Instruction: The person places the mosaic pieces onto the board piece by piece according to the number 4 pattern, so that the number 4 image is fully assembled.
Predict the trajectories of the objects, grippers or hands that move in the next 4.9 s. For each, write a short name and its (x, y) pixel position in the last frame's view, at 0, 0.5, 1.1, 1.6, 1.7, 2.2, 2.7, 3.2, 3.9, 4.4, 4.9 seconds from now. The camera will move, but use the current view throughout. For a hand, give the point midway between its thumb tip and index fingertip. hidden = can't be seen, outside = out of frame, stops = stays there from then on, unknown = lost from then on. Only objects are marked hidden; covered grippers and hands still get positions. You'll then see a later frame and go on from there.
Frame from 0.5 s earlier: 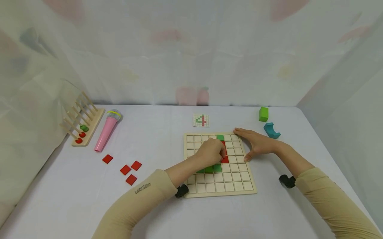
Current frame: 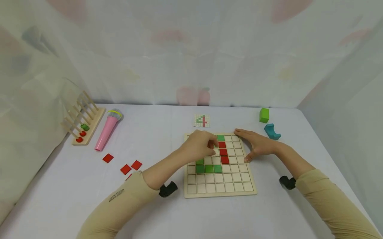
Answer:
red square mosaic tile: (108, 158) (108, 158) (108, 158) (108, 158) (108, 158) (106, 162) (106, 166) (115, 166) (172, 158) (209, 160) (224, 164)
left hand: (212, 151) (173, 147) (121, 152) (105, 163) (105, 163) (100, 165) (101, 170) (113, 166) (168, 159) (205, 160) (220, 163)

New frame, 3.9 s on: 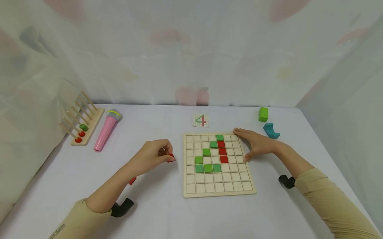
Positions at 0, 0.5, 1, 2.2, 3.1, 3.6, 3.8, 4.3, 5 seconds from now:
red square mosaic tile: (171, 158) (208, 159) (223, 163) (226, 167) stops
left hand: (167, 159) (204, 159) (219, 163) (221, 168) (182, 144) (134, 156) (132, 163) (133, 166) (133, 162)

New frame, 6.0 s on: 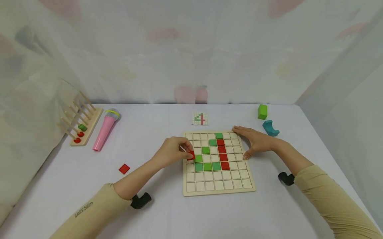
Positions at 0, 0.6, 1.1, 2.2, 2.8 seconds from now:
red square mosaic tile: (191, 156) (221, 169) (227, 172) stops
left hand: (188, 156) (217, 169) (222, 172) (222, 176) (198, 156)

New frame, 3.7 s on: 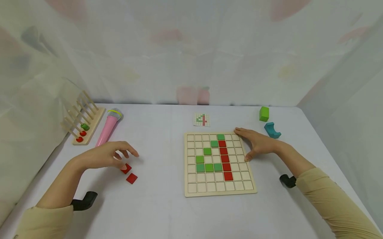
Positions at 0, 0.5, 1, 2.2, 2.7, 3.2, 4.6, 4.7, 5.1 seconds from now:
red square mosaic tile: (126, 169) (126, 169) (126, 169) (141, 159) (174, 163) (203, 168) (231, 186) stops
left hand: (127, 162) (120, 169) (121, 171) (138, 160) (171, 163) (200, 169) (227, 185) stops

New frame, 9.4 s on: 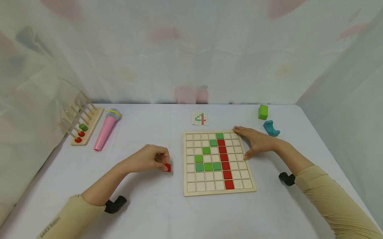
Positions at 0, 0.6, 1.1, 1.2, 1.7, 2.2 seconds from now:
red square mosaic tile: (168, 168) (212, 165) (234, 158) (236, 160) (235, 164) (235, 165)
left hand: (162, 169) (207, 166) (230, 158) (232, 160) (231, 164) (230, 165)

